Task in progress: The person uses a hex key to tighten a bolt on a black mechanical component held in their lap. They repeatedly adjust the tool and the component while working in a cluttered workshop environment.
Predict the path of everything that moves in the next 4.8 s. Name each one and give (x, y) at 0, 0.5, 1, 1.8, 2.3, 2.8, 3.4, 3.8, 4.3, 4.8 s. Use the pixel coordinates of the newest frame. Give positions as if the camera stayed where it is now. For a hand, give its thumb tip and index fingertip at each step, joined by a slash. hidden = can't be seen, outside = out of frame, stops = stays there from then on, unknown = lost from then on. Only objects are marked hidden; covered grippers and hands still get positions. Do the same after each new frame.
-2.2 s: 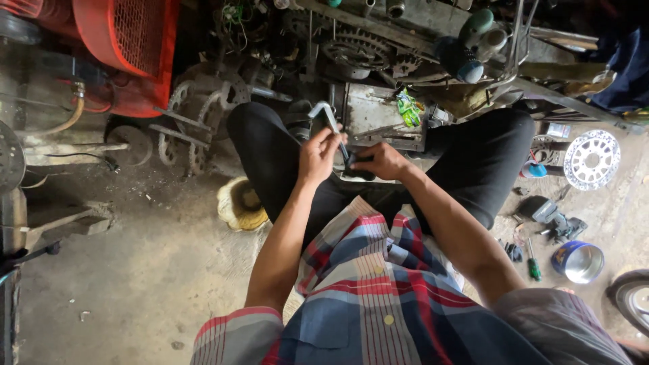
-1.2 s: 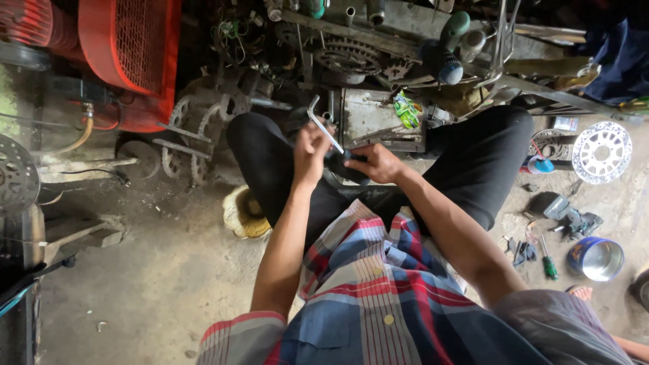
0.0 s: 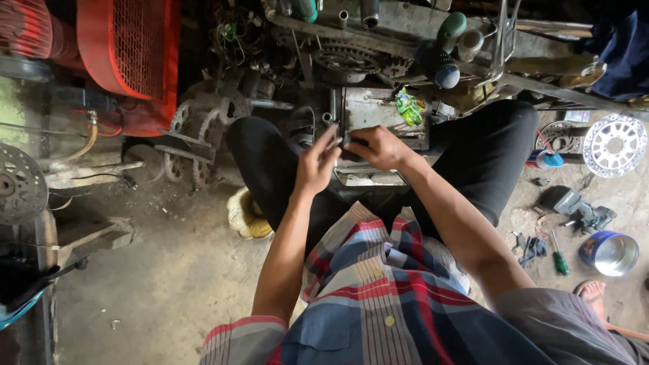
silver L-shaped hex key: (340, 142) (345, 161) (361, 153) (356, 142) (360, 127) (359, 148) (359, 146) (367, 137) (367, 133) (363, 136)
dark gray cloth: (354, 151) (361, 121) (394, 123) (396, 132) (419, 107) (394, 133) (385, 153) (393, 150) (398, 116) (387, 125)
left hand: (337, 151)/(334, 131) (349, 156)/(340, 148) (357, 166)/(348, 161) (341, 149)/(335, 151) (335, 145)/(329, 154) (340, 155)/(337, 161) (345, 153)/(337, 160) (347, 153)/(342, 165) (345, 151)/(344, 154) (345, 152)/(343, 153)
right hand: (349, 150)/(350, 145) (370, 114)/(370, 122) (409, 103)/(403, 110) (411, 122)/(399, 118) (442, 107)/(433, 109) (403, 130)/(395, 125) (398, 114)/(398, 132) (408, 106)/(396, 118) (399, 112)/(401, 119) (390, 119)/(396, 110)

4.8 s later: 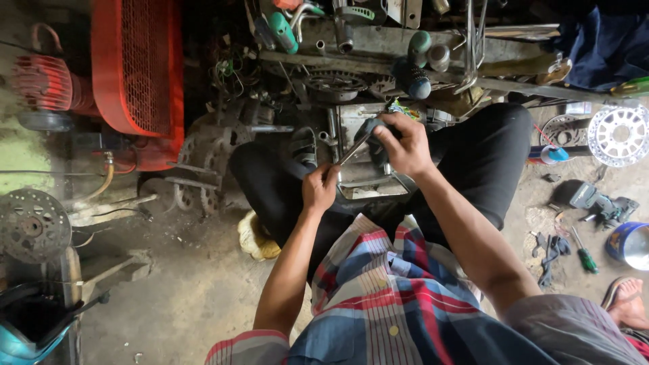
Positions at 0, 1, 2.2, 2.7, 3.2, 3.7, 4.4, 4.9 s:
silver L-shaped hex key: (354, 150) (330, 136) (360, 155) (356, 162) (358, 159) (368, 178) (347, 170) (312, 153)
dark gray cloth: (373, 138) (380, 152) (387, 150) (387, 156) (383, 149) (375, 171) (368, 182) (378, 174)
left hand: (338, 166)/(337, 167) (325, 160)/(331, 173) (346, 167)/(339, 178) (346, 167)/(335, 171) (345, 170)/(337, 176) (377, 208)/(381, 191) (312, 153)/(304, 146) (309, 167)/(311, 180)
right hand: (375, 132)/(381, 123) (409, 119)/(391, 128) (386, 137)/(390, 133) (388, 135)/(387, 145) (385, 129)/(391, 141) (373, 147)/(379, 158) (386, 158)/(391, 172) (411, 128)/(389, 141)

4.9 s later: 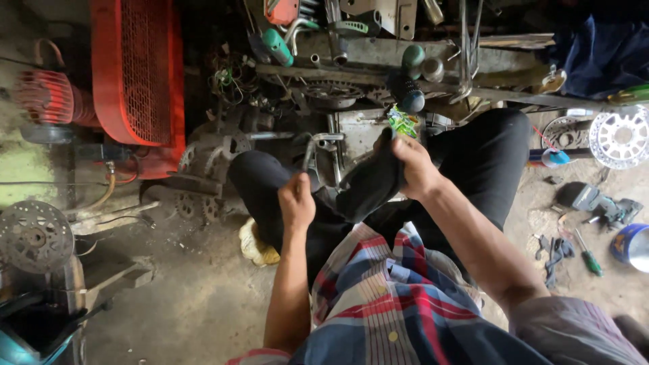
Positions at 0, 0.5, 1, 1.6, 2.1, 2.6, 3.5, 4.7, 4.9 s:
silver L-shaped hex key: (307, 160) (323, 167) (333, 179) (330, 181) (329, 177) (335, 183) (332, 182) (327, 189) (329, 183)
dark gray cloth: (371, 180) (365, 141) (360, 175) (361, 193) (357, 157) (365, 175) (377, 177) (355, 175) (379, 188)
left hand: (304, 175)/(307, 187) (313, 187)/(314, 201) (323, 189)/(316, 202) (318, 193)/(313, 200) (319, 195)/(322, 204) (319, 199)/(316, 203) (311, 192)/(313, 191) (326, 192)/(316, 196) (328, 189)/(319, 189)
right hand: (402, 134)/(381, 147) (382, 136)/(364, 129) (365, 142)/(340, 163) (365, 151)/(355, 168) (349, 156)/(346, 161) (362, 154)/(359, 160) (385, 150)/(377, 159) (360, 178)/(364, 165) (370, 159)/(362, 171)

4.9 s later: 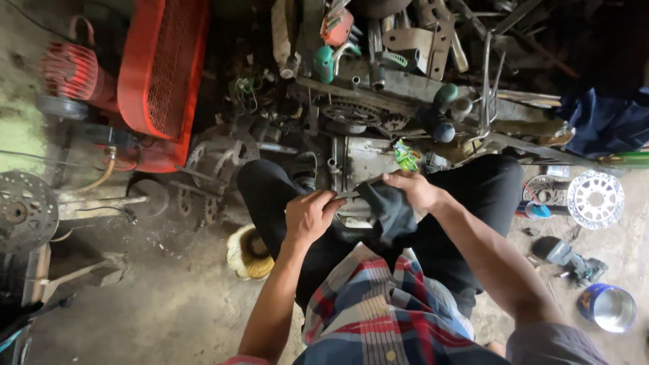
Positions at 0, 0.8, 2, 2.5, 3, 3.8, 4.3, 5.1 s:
silver L-shaped hex key: (346, 195) (361, 215) (362, 176) (349, 159) (364, 164) (354, 159) (367, 169) (365, 173)
dark gray cloth: (389, 208) (364, 193) (388, 168) (396, 166) (406, 165) (399, 172) (397, 145) (383, 171)
left hand: (345, 200)/(334, 200) (361, 213)/(369, 207) (361, 177)/(352, 185) (342, 174)/(340, 193) (358, 178)/(351, 192) (350, 173)/(339, 188) (359, 176)/(341, 194) (360, 178)/(342, 192)
right hand: (385, 178)/(374, 189) (374, 193)/(366, 179) (402, 156)/(391, 162) (405, 154)/(396, 162) (406, 150)/(402, 156) (406, 149)/(396, 151) (407, 148)/(400, 154) (390, 170)/(387, 167)

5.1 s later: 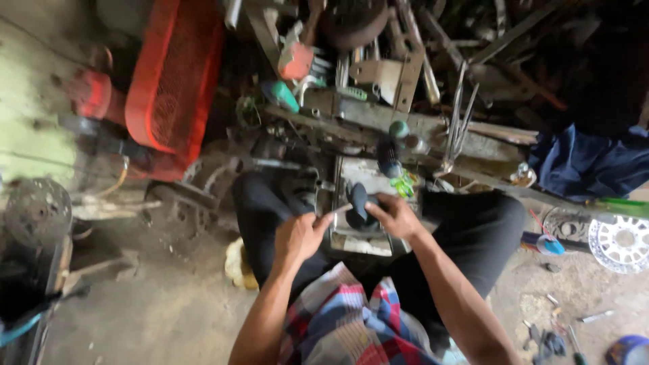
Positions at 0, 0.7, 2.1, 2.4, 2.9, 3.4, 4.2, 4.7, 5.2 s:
silver L-shaped hex key: (339, 210) (332, 222) (257, 205) (277, 199) (297, 205) (346, 188) (335, 210) (332, 211) (330, 205)
dark gray cloth: (360, 208) (352, 232) (333, 219) (329, 228) (347, 224) (375, 219) (381, 209) (370, 209) (353, 217)
left hand: (331, 216)/(316, 227) (326, 232)/(340, 226) (247, 206)/(267, 207) (269, 199)/(288, 205) (254, 212)/(285, 219) (294, 197)/(300, 191) (321, 217)/(318, 216) (316, 217)/(311, 213) (311, 214)/(309, 209)
right hand: (365, 208)/(365, 204) (356, 226)/(356, 218) (357, 213)/(335, 208) (339, 227)/(330, 217) (344, 226)/(339, 219) (399, 198)/(370, 199) (385, 205)/(384, 215) (376, 202)/(378, 202) (369, 197)/(350, 200)

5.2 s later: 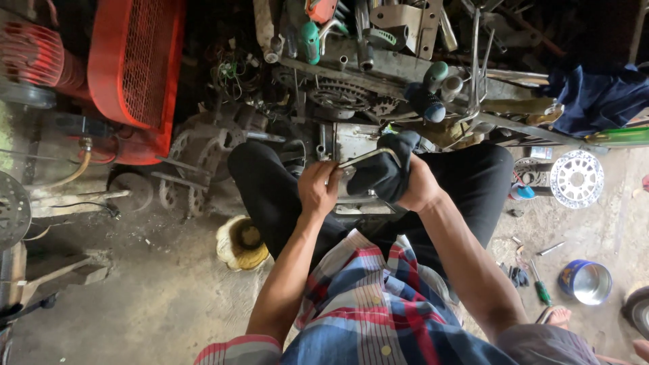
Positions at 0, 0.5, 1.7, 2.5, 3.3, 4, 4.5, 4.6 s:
silver L-shaped hex key: (360, 158) (357, 158) (340, 144) (357, 174) (364, 185) (374, 193) (385, 203) (388, 202)
dark gray cloth: (384, 169) (378, 170) (396, 159) (380, 162) (360, 167) (366, 171) (364, 185) (365, 188)
left hand: (339, 170)/(336, 165) (340, 168)/(338, 165) (332, 163)/(329, 169) (348, 177)/(355, 186) (354, 200)/(353, 219) (378, 210)/(380, 220) (353, 183)/(359, 165) (356, 188)/(363, 174)
right hand: (399, 147)/(380, 152) (396, 146)/(376, 154) (407, 155)/(408, 151) (387, 160)/(381, 157) (378, 162)/(373, 167) (374, 163)/(368, 160) (367, 185)/(357, 179) (366, 187)/(357, 178)

